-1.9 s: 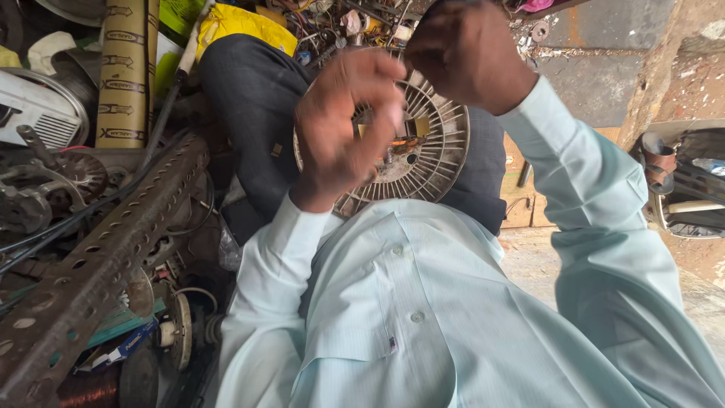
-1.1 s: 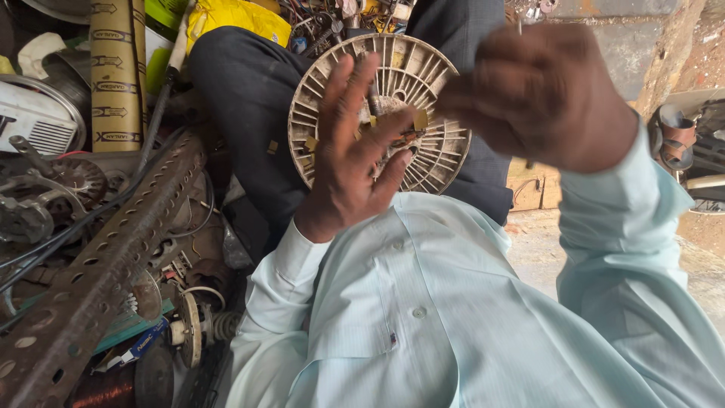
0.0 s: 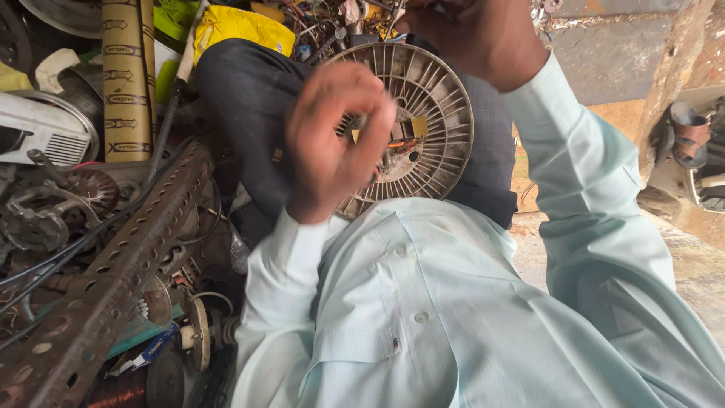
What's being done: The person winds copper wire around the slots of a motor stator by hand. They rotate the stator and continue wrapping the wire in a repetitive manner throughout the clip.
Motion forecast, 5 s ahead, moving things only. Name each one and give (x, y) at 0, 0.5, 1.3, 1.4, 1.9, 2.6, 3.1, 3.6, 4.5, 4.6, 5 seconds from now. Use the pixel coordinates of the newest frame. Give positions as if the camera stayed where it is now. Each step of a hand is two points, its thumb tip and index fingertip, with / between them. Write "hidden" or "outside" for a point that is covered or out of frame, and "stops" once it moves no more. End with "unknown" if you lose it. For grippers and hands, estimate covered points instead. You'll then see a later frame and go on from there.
thin copper wire: (394, 34) (428, 20) (393, 95) (400, 166) (395, 159) (388, 150) (384, 31) (426, 125) (386, 40) (384, 48) (408, 93)
left hand: (383, 111)/(374, 108) (396, 163)/(379, 166) (398, 99)/(386, 89) (365, 105)/(370, 95) (397, 97)/(375, 92) (371, 105)/(373, 95) (399, 79)/(376, 79) (404, 144)/(394, 147) (375, 104)/(372, 94) (394, 83)/(377, 74) (392, 156)/(390, 147)
right hand: (410, 27)/(415, 16) (450, 137)/(440, 131) (394, 128)/(413, 124) (429, 189)/(425, 191) (401, 108)/(399, 104) (420, 169)/(417, 165) (405, 28)/(399, 13) (446, 139)/(433, 132) (392, 46)/(394, 36) (409, 54)/(408, 50) (413, 93)/(415, 84)

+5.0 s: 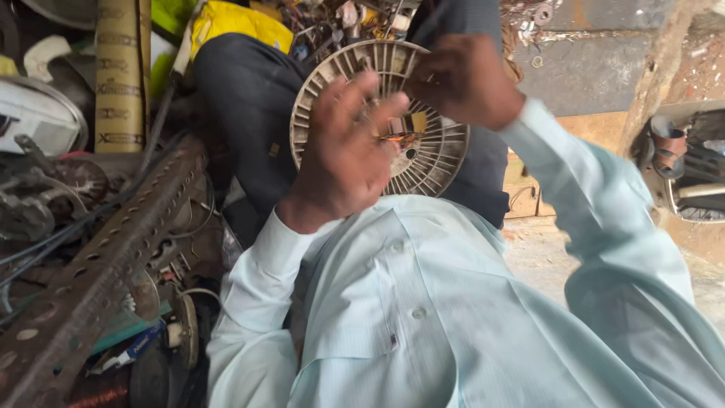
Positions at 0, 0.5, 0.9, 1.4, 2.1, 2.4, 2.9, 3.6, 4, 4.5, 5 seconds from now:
thin copper wire: (406, 88) (431, 130) (376, 131) (396, 42) (388, 49) (424, 164) (385, 43) (406, 96) (418, 128) (402, 96) (459, 135)
left hand: (391, 147)/(390, 138) (395, 154)/(397, 145) (379, 108)/(377, 93) (406, 79)/(381, 73) (401, 86)/(378, 78) (399, 157)/(398, 150) (397, 89)/(375, 86) (392, 104)/(368, 94) (386, 166)/(397, 155) (403, 193)/(401, 186) (411, 187)/(423, 176)
right hand: (411, 89)/(413, 80) (451, 143)/(441, 132) (400, 154)/(402, 137) (412, 56)/(406, 46) (412, 68)/(401, 59) (447, 177)/(438, 165) (397, 50)/(402, 45) (398, 98)/(393, 89) (435, 147)/(425, 138) (405, 107)/(404, 101) (463, 144)/(458, 135)

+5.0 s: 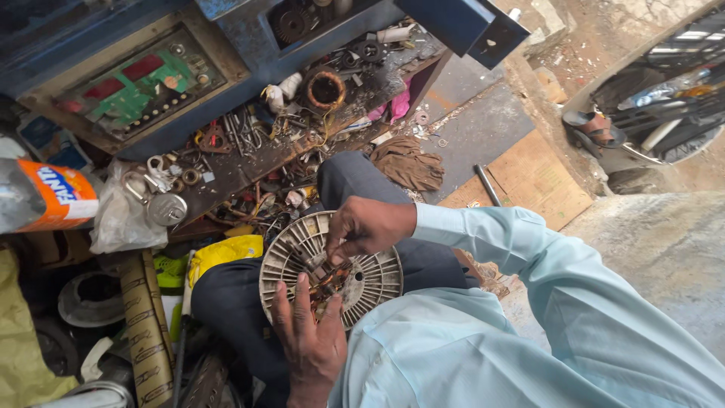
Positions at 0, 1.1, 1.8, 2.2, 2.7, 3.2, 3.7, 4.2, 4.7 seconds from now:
thin copper wire: (330, 261) (264, 244) (264, 235) (315, 243) (311, 271) (307, 301) (283, 265) (261, 230) (269, 248)
left hand: (336, 311)/(336, 298) (277, 270)/(269, 269) (285, 260)/(272, 261) (305, 304)/(297, 306) (287, 293)/(281, 290) (267, 274)/(264, 268) (283, 265)/(272, 261) (268, 260)/(262, 259) (274, 300)/(269, 296)
right hand: (336, 264)/(330, 261) (277, 239)/(273, 238) (266, 228)/(264, 224) (329, 247)/(322, 241) (339, 279)/(334, 276) (341, 296)/(332, 300) (301, 279)/(289, 257) (275, 241)/(283, 235) (276, 248)/(272, 245)

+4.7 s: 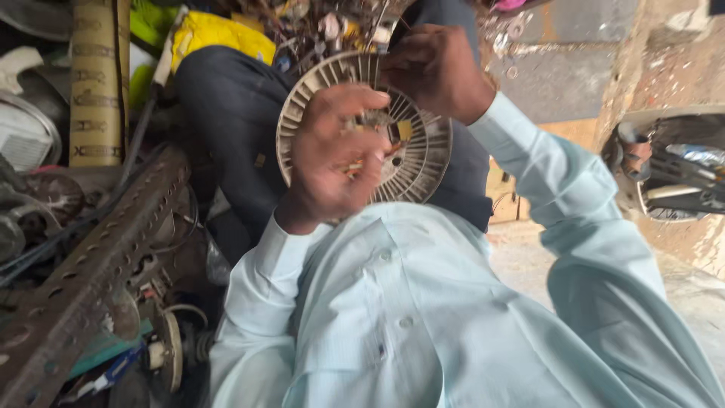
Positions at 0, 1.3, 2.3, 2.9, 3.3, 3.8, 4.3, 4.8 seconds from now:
thin copper wire: (381, 73) (393, 54) (406, 113) (425, 149) (375, 68) (403, 95) (425, 121) (391, 194)
left hand: (386, 145)/(380, 136) (397, 97)/(385, 91) (393, 164)/(390, 157) (393, 162)/(398, 158) (380, 112)/(372, 108) (389, 156)/(392, 146) (391, 157)/(395, 139) (366, 109)/(365, 103)
right hand: (387, 79)/(388, 72) (401, 66)/(400, 63) (414, 117)/(418, 107) (438, 159)/(436, 149) (390, 69)/(390, 63) (405, 93)/(410, 85) (457, 133)/(442, 121) (411, 217)/(403, 204)

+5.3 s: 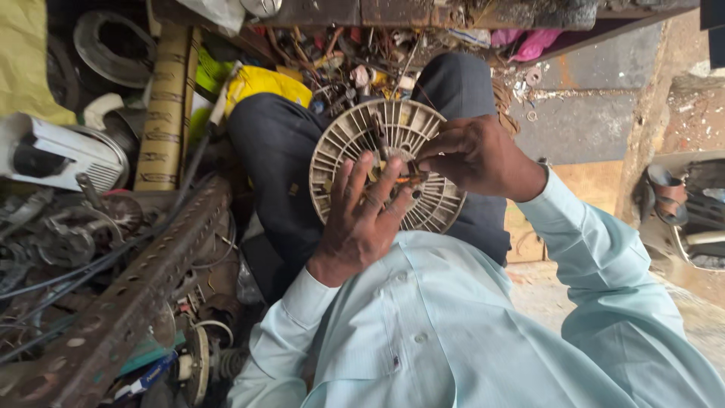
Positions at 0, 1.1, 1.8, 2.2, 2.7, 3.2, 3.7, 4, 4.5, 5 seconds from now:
thin copper wire: (415, 167) (403, 127) (390, 102) (433, 165) (396, 210) (446, 185) (391, 112) (438, 139) (399, 211) (376, 167)
left hand: (407, 205)/(407, 190) (400, 185)/(399, 179) (379, 141)/(375, 133) (389, 177)/(390, 170) (368, 145)/(370, 137) (387, 180)/(398, 180) (394, 131)/(385, 127) (401, 180)/(408, 173) (386, 165)/(388, 158) (372, 149)/(368, 145)
right hand: (429, 168)/(425, 160) (408, 128)/(403, 121) (400, 99)/(397, 94) (441, 161)/(446, 156) (420, 224)/(427, 217) (464, 174)/(458, 165) (404, 125)/(406, 112) (451, 153)/(450, 145) (425, 218)/(417, 210) (387, 187)/(386, 181)

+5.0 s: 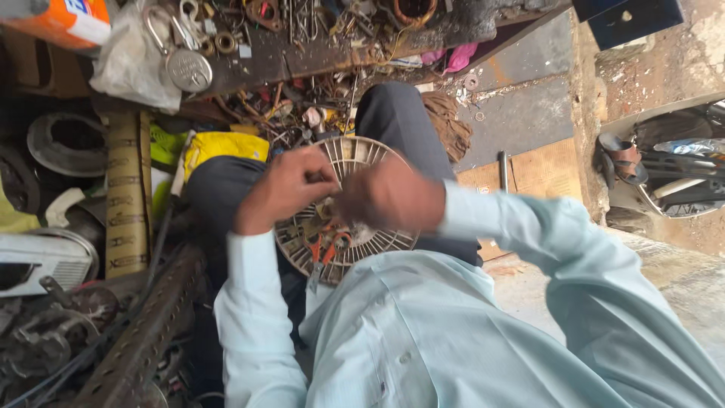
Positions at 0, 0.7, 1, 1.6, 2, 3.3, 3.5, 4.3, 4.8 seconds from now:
thin copper wire: (338, 198) (349, 165) (360, 226) (356, 164) (342, 191) (344, 160) (344, 126) (351, 223) (338, 154)
left hand: (331, 182)/(327, 179) (336, 220)/(323, 207) (326, 197)/(327, 190) (353, 214)/(346, 203) (349, 221)/(338, 216) (349, 206)/(341, 199) (353, 155)/(338, 149) (313, 167)/(313, 163) (337, 167)/(330, 159)
right hand: (350, 215)/(349, 209) (351, 169)/(351, 164) (378, 260)/(388, 252) (361, 164)/(359, 160) (356, 185)/(349, 175) (350, 151)/(349, 146) (354, 128)/(351, 124) (375, 220)/(375, 211) (351, 175)/(351, 169)

